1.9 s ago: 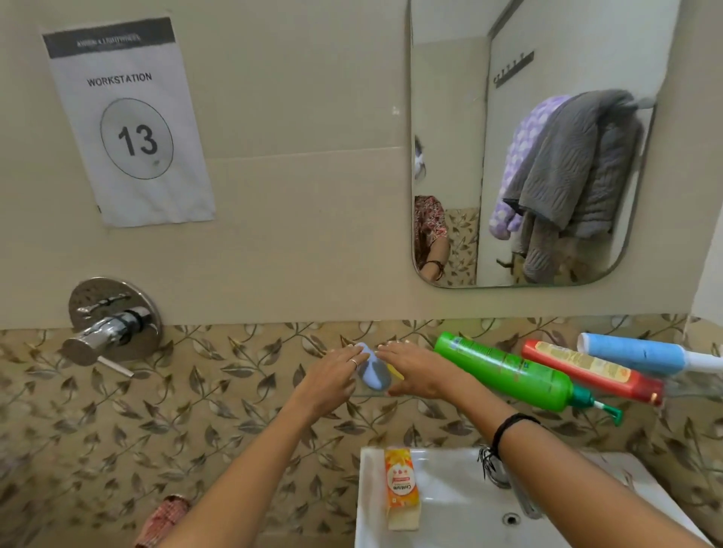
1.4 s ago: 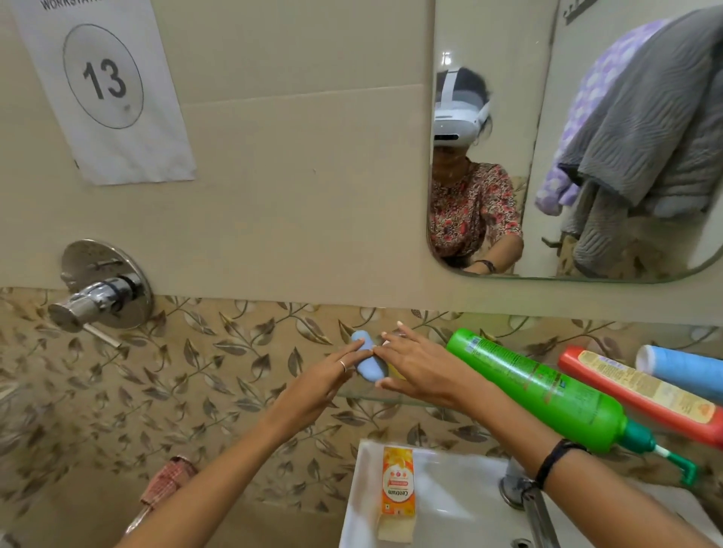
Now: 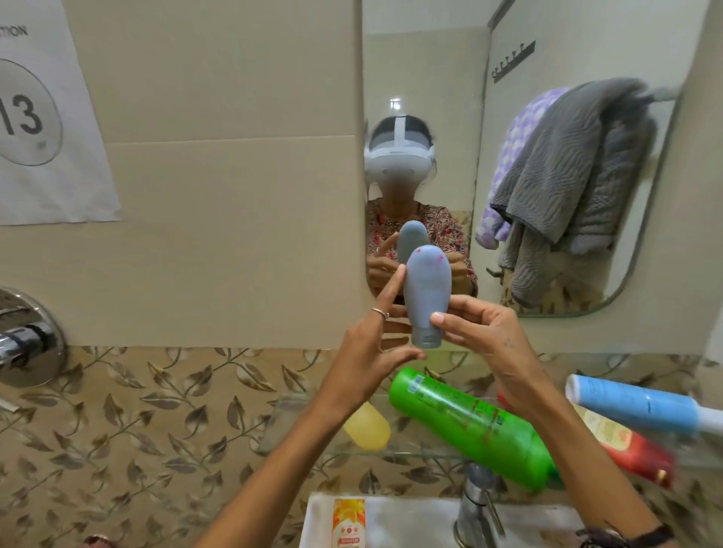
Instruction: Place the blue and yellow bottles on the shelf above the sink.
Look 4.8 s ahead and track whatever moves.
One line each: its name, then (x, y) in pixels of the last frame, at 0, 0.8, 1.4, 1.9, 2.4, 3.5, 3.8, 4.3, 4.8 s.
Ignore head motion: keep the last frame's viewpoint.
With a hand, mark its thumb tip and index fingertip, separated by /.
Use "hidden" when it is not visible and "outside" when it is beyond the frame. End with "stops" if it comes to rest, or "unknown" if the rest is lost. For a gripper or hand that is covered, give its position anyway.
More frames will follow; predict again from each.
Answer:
small gray-blue squeeze bottle: (427, 294) (371, 320) (295, 373) (285, 387) stops
small yellow squeeze bottle: (366, 425) (366, 425) (366, 425) (366, 425) (351, 419) (352, 348) (367, 346) (349, 374) (345, 387)
left hand: (428, 352)/(407, 263) (371, 369)/(355, 288) (289, 407)/(280, 344) (284, 419)/(267, 359) (316, 427)/(316, 395) (353, 328)/(352, 321) (350, 362)/(346, 330) (339, 398)/(336, 363) (334, 409)/(331, 386)
right hand: (430, 319)/(421, 302) (380, 341)/(369, 324) (306, 389)/(301, 372) (298, 400)/(297, 379) (361, 393)/(364, 376) (363, 399)/(353, 373) (366, 391)/(365, 363) (352, 402)/(350, 376) (349, 412)/(353, 386)

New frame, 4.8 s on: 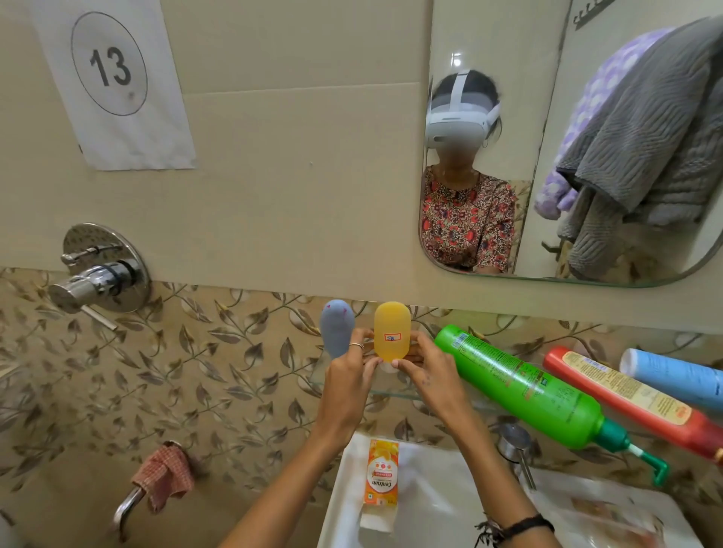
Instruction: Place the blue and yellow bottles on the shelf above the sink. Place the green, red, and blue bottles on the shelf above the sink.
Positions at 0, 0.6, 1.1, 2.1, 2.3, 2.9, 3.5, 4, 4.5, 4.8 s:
green pump shampoo bottle: (529, 390) (529, 390) (537, 392) (545, 316) (537, 310) (504, 258) (490, 271) (469, 306) (463, 307) (461, 305)
left hand: (379, 355)/(377, 334) (435, 360)/(439, 351) (520, 408)/(540, 361) (544, 327)/(534, 307) (541, 309)/(531, 281) (480, 381)/(434, 243) (481, 371)/(431, 254) (462, 382)/(427, 292) (453, 374)/(424, 296) (451, 373)/(424, 305)
right hand: (393, 359)/(398, 337) (468, 363)/(467, 356) (526, 427)/(518, 427) (486, 367)/(503, 329) (487, 366)/(497, 327) (471, 319)/(480, 279) (482, 314)/(477, 278) (474, 333)/(471, 304) (466, 332)/(464, 305) (465, 334)/(467, 308)

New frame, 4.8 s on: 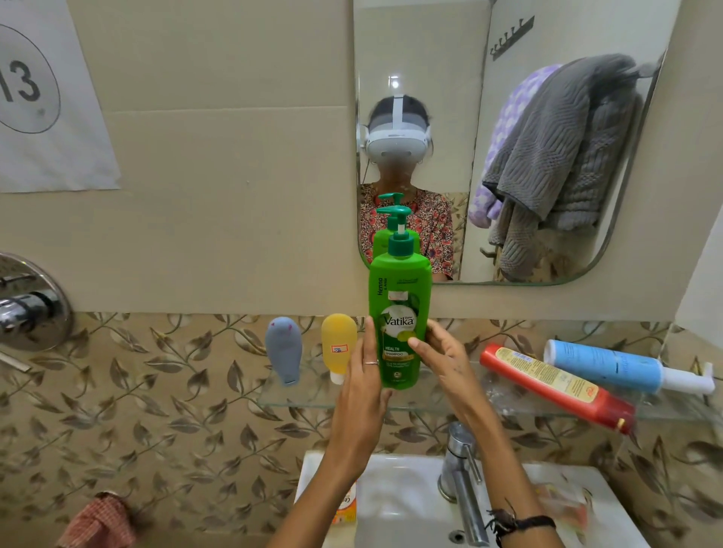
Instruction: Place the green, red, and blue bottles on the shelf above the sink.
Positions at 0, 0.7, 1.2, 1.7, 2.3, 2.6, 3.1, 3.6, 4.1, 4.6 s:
red shampoo bottle: (556, 388) (564, 386) (551, 385) (509, 353) (486, 318) (467, 318) (468, 332) (468, 326) stops
left hand: (397, 378)/(365, 315) (559, 403)/(570, 359) (560, 393)/(580, 375) (527, 364)/(526, 342) (476, 388)/(455, 301) (452, 379)/(434, 303) (441, 377)/(439, 317) (449, 370)/(435, 316) (534, 365)/(539, 358) (590, 373)/(601, 337)
right hand: (407, 339)/(407, 315) (582, 421)/(583, 412) (586, 429)/(589, 416) (498, 375)/(520, 343) (478, 347)/(483, 312) (470, 346)/(466, 312) (476, 357)/(478, 323) (476, 348)/(474, 321) (556, 360)/(555, 350) (590, 380)/(597, 370)

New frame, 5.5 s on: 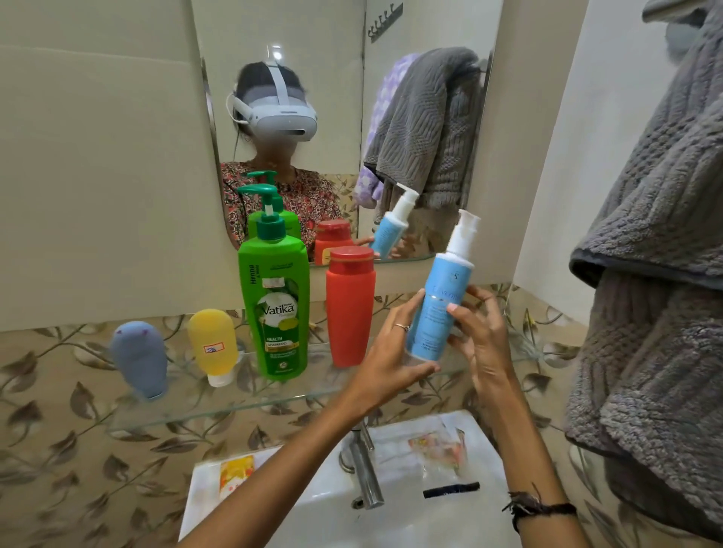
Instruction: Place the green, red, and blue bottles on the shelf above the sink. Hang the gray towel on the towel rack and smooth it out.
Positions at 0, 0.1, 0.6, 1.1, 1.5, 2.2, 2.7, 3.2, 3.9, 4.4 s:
light blue bottle with white pump: (441, 294) (434, 291) (423, 282) (419, 299) (411, 304) (416, 301) (413, 290) stops
gray textured towel: (659, 288) (659, 288) (659, 288) (659, 288) (659, 288) (659, 288) (659, 288) (659, 288) (659, 288) outside
left hand: (442, 365)/(424, 289) (439, 363)/(414, 285) (433, 364)/(396, 280) (421, 367)/(397, 298) (406, 359)/(391, 301) (406, 348)/(395, 300) (412, 342)/(409, 324) (450, 292)/(455, 274) outside outside
right hand: (444, 303)/(460, 285) (438, 300)/(452, 277) (428, 327)/(443, 263) (420, 334)/(434, 286) (413, 337)/(424, 295) (416, 332)/(426, 295) (428, 324)/(440, 296) (459, 276)/(458, 238) outside outside

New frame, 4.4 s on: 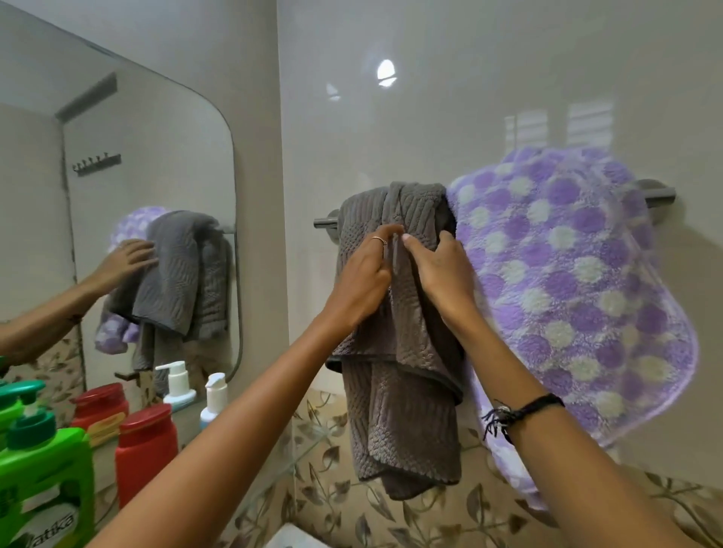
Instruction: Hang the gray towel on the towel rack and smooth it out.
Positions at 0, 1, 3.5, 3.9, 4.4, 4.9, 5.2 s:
gray textured towel: (399, 328) (392, 349) (409, 517) outside outside outside outside
left hand: (383, 261)/(401, 224) (391, 243)/(357, 232) (341, 426)/(351, 408) (400, 453)/(412, 445) (430, 440)/(443, 436) (434, 420)/(432, 413) (425, 426)/(430, 414)
right hand: (404, 233)/(438, 230) (395, 336)/(408, 307) (454, 444)/(434, 404) (451, 461)/(441, 442) (472, 468)/(451, 445) (472, 450)/(467, 415) (458, 454)/(452, 436)

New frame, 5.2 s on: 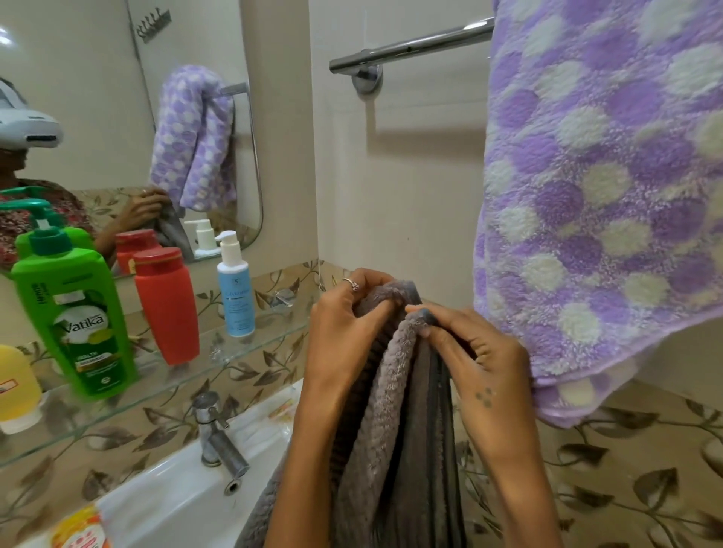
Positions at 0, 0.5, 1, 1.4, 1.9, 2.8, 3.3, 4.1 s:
gray textured towel: (393, 427) (398, 437) (406, 460) (404, 451) (400, 465) (415, 522) outside outside
left hand: (395, 296)/(403, 284) (411, 310)/(419, 302) (426, 318)/(422, 326) (405, 316)/(412, 313) (402, 326)/(411, 320) (448, 430)/(432, 395) (321, 467)/(325, 452) (370, 422)/(379, 417)
right hand: (417, 325)/(405, 302) (422, 321)/(429, 306) (424, 336)/(427, 308) (421, 336)/(425, 328) (403, 347)/(405, 335) (449, 355)/(453, 343) (438, 454)/(450, 440) (370, 474)/(381, 434)

